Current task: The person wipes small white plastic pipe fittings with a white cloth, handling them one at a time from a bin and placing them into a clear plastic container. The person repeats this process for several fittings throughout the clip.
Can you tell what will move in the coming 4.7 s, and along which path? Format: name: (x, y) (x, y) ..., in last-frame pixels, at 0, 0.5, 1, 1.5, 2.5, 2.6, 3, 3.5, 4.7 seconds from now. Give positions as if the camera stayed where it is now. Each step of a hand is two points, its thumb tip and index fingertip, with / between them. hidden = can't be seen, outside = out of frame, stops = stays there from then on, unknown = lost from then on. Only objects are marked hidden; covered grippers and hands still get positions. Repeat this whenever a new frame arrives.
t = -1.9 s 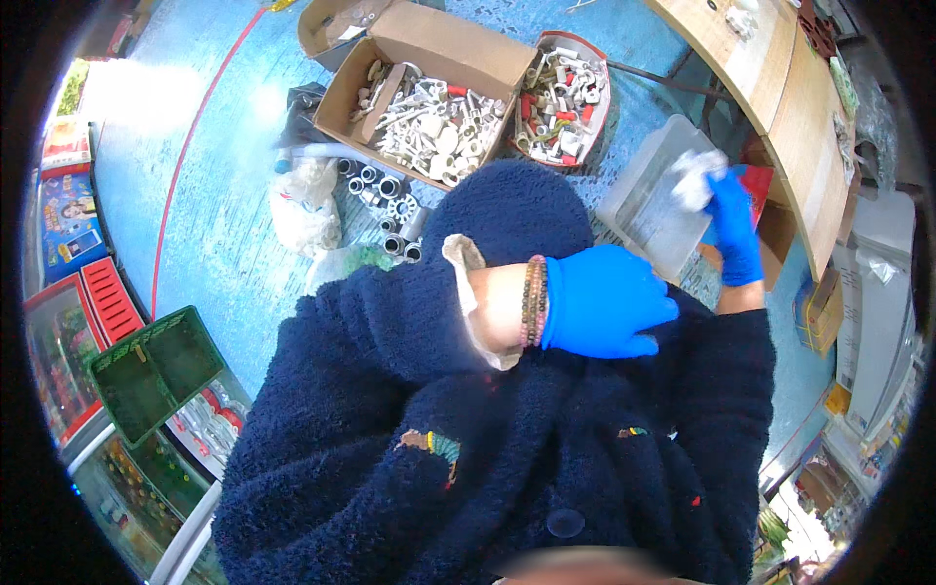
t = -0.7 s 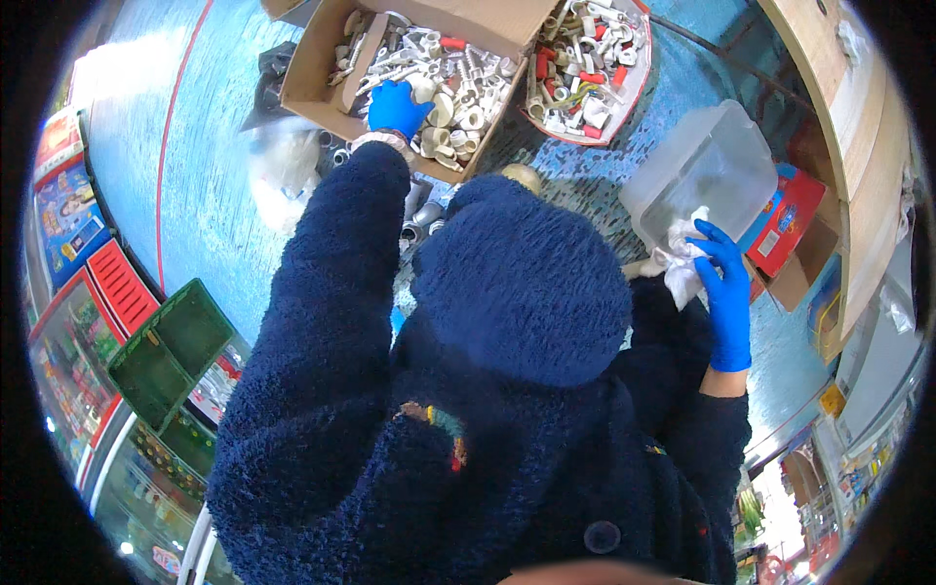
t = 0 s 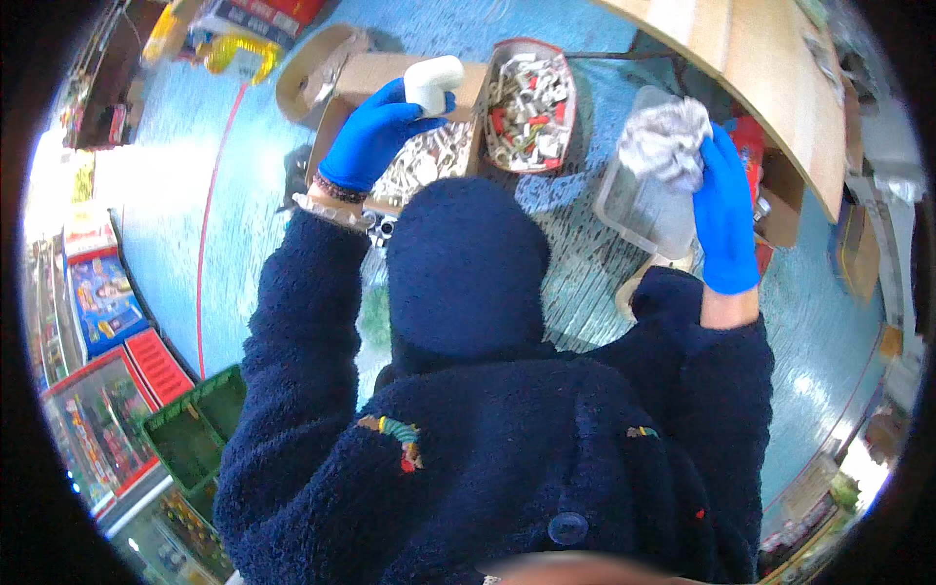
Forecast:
white cloth: (665, 142) (711, 164) (693, 167) (690, 166) (708, 122) (719, 121) (708, 107) (695, 142) (732, 115)
white plastic elbow pipe fitting: (431, 82) (558, 88) (705, 124) (692, 110) (664, 83) (664, 85) (677, 127) (715, 121) (678, 130)
left hand: (414, 108)/(437, 80) (708, 190)/(716, 178) (699, 164)/(694, 124) (671, 178)/(667, 135) (640, 77)/(671, 94) (643, 81)/(671, 98) (669, 105)/(690, 139) (665, 113)/(663, 72) (678, 159)/(675, 116)
right hand: (699, 144)/(687, 124) (722, 176)/(723, 145) (722, 157)/(710, 147) (693, 182)/(694, 155) (721, 131)/(722, 106) (740, 130)/(733, 107) (722, 137)/(716, 98) (716, 143)/(710, 109) (738, 145)/(738, 114)

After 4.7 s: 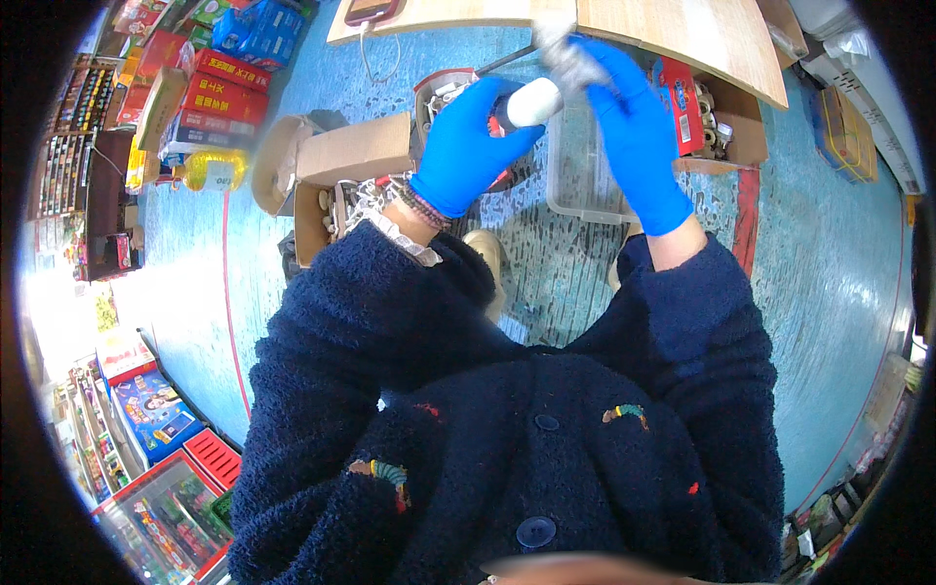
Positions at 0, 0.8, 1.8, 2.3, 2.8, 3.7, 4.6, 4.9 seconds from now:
white cloth: (567, 58) (504, 87) (498, 85) (495, 84) (538, 79) (557, 82) (538, 71) (540, 63)
white plastic elbow pipe fitting: (532, 102) hidden hidden hidden (489, 100) (531, 83) (520, 90) (557, 108)
left hand: (540, 129)/(524, 90) (517, 113)/(501, 79) (478, 90)/(508, 80) (461, 83)/(494, 71) (459, 77)/(513, 84) (497, 88)/(502, 77) (528, 103)/(529, 85) (566, 135)/(552, 98)
right hand: (588, 84)/(575, 55) (567, 103)/(528, 82) (544, 110)/(510, 85) (542, 112)/(510, 92) (587, 88)/(562, 70) (570, 78)/(562, 65) (551, 88)/(544, 63) (571, 70)/(563, 53)

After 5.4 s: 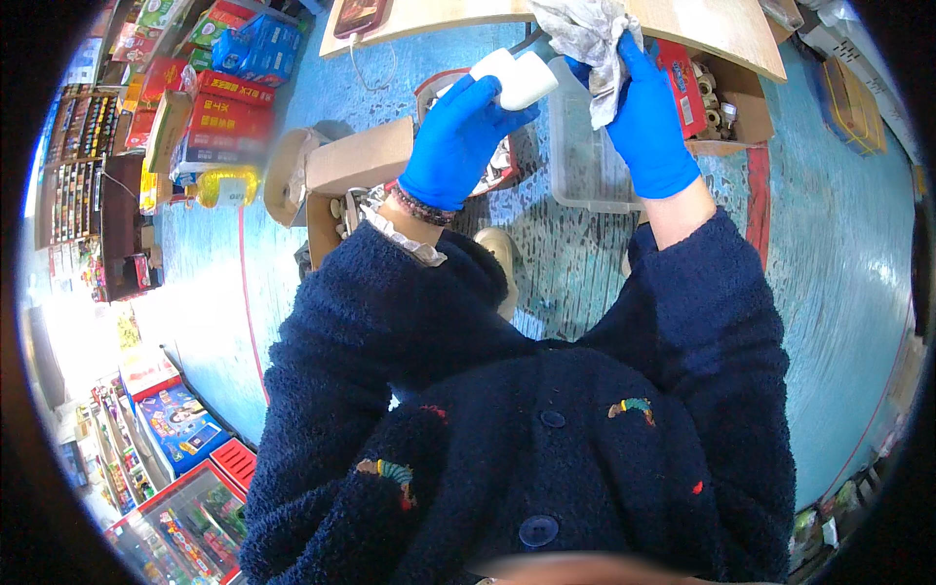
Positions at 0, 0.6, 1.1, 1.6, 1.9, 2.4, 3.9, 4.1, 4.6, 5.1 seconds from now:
white cloth: (589, 41) (546, 59) (540, 77) (554, 68) (558, 54) (568, 54) (586, 39) (551, 67) (514, 98) (544, 93)
white plastic elbow pipe fitting: (515, 79) (539, 63) (555, 65) (556, 58) (541, 63) (532, 75) (507, 76) (503, 80) (477, 107) (491, 99)
left hand: (484, 86)/(504, 63) (461, 75)/(474, 63) (487, 86)/(497, 81) (554, 126)/(553, 113) (542, 96)/(523, 82) (538, 98)/(526, 78) (508, 95)/(506, 74) (510, 97)/(502, 65) (475, 84)/(488, 75) (495, 109)/(496, 73)
right hand: (628, 36)/(600, 15) (577, 53)/(552, 37) (591, 54)/(564, 36) (595, 57)/(560, 45) (577, 63)/(553, 46) (588, 49)/(575, 35) (605, 47)/(594, 28) (553, 78)/(545, 42) (520, 116)/(506, 62) (544, 95)/(523, 57)

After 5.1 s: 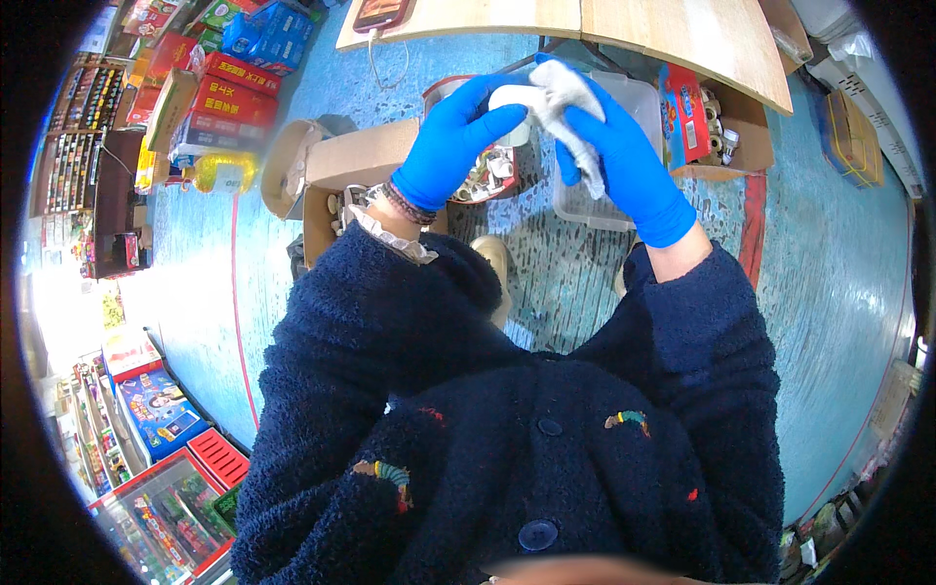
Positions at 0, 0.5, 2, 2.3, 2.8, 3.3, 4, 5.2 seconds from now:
white cloth: (566, 110) (568, 110) (530, 181) (514, 181) (587, 146) (603, 184) (678, 146) (590, 143)
white plastic elbow pipe fitting: (510, 110) (523, 114) (505, 106) (510, 116) (449, 67) outside hidden hidden
left hand: (514, 120)/(518, 85) (530, 130)/(527, 94) (503, 98)/(509, 69) (510, 104)/(515, 87) (432, 59)/(462, 50) outside (446, 16)/outside (485, 155)/(492, 158)
right hand: (566, 111)/(548, 71) (561, 104)/(544, 75) (535, 179)/(511, 168) (526, 179)/(512, 171) (596, 134)/(559, 113) (609, 169)/(577, 155) (694, 131)/(669, 108) (598, 126)/(581, 130)

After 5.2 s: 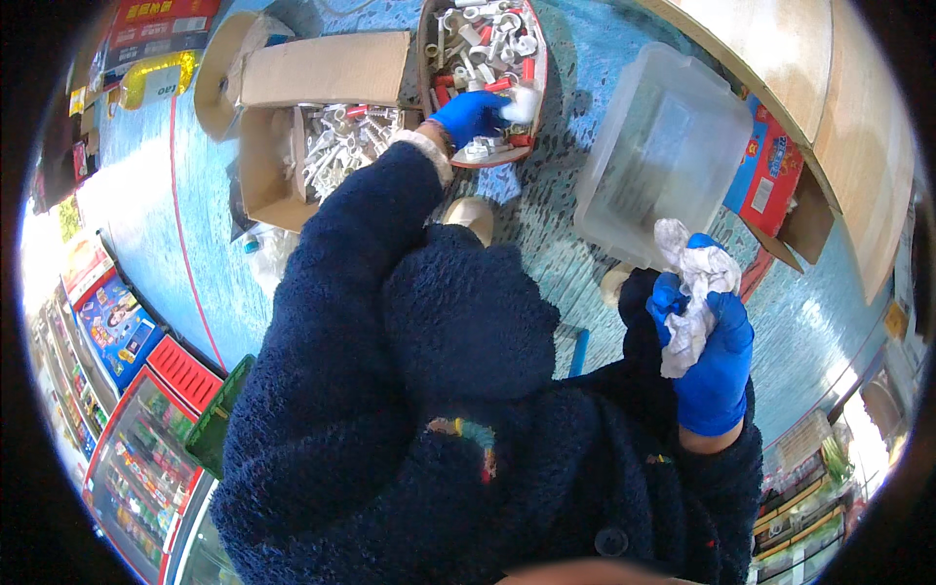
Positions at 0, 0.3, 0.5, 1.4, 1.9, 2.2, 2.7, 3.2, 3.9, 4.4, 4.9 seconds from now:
white cloth: (693, 290) (670, 292) (662, 292) (779, 277) (811, 323) (746, 326) (811, 321) (806, 344) (756, 347) (803, 362) (743, 358)
white plastic elbow pipe fitting: (518, 105) (475, 94) (487, 104) (730, 395) (729, 290) (686, 304) (723, 258) (725, 302) (740, 304) (744, 322) (682, 306)
left hand: (497, 100)/(505, 103) (467, 105)/(480, 107) (480, 123)/(481, 124) (660, 441)/(737, 342) (690, 323)/(723, 226) (669, 333)/(707, 269) (663, 292)/(703, 196) (691, 308)/(714, 254) (732, 344)/(777, 265) (746, 362)/(775, 275) (728, 280)/(726, 248)
right hand: (720, 287)/(687, 239) (694, 284)/(662, 238) (682, 283)/(654, 240) (821, 308)/(803, 214) (844, 345)/(872, 257) (746, 333)/(798, 292) (841, 334)/(859, 271) (799, 340)/(847, 323) (720, 363)/(808, 307) (818, 363)/(854, 329) (747, 354)/(776, 329)

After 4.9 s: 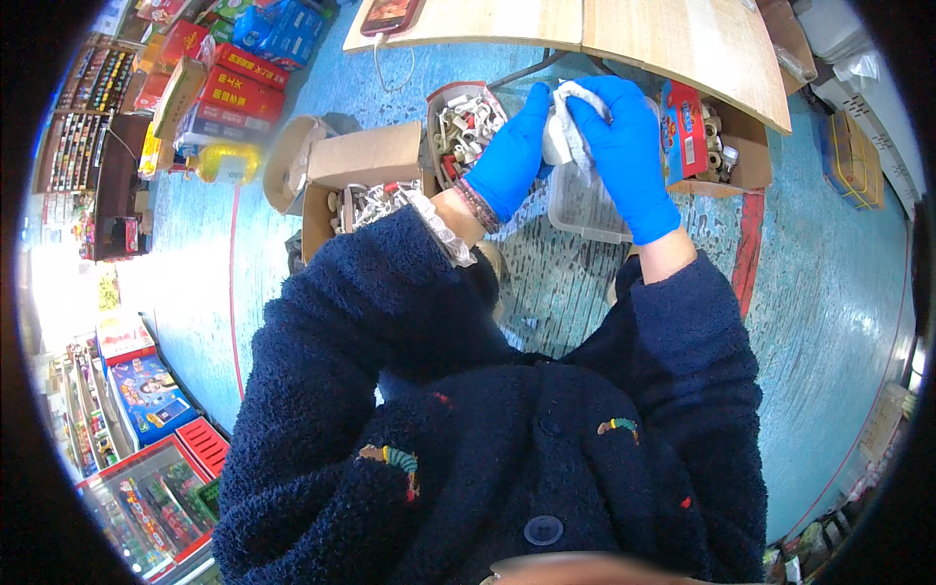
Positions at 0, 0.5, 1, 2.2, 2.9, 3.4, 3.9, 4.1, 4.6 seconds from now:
white cloth: (576, 117) (599, 100) (582, 115) (573, 93) (562, 114) (565, 112) (575, 118) (597, 119) (590, 118)
white plastic elbow pipe fitting: (554, 139) (543, 122) (528, 112) (527, 102) (533, 117) (535, 117) (535, 107) (564, 91) (553, 99)
left hand: (532, 89)/(567, 108) (515, 72)/(555, 81) (494, 60)/(543, 64) (518, 86)/(523, 79) (517, 84)/(537, 93) (519, 92)/(539, 93) (542, 123)/(542, 98) (525, 83)/(538, 77) (559, 110)/(546, 82)
right hand: (568, 108)/(567, 88) (595, 90)/(601, 76) (581, 100)/(585, 85) (566, 93)/(577, 66) (549, 125)/(550, 86) (548, 121)/(552, 85) (559, 116)/(566, 78) (589, 96)/(579, 82) (580, 103)/(576, 80)

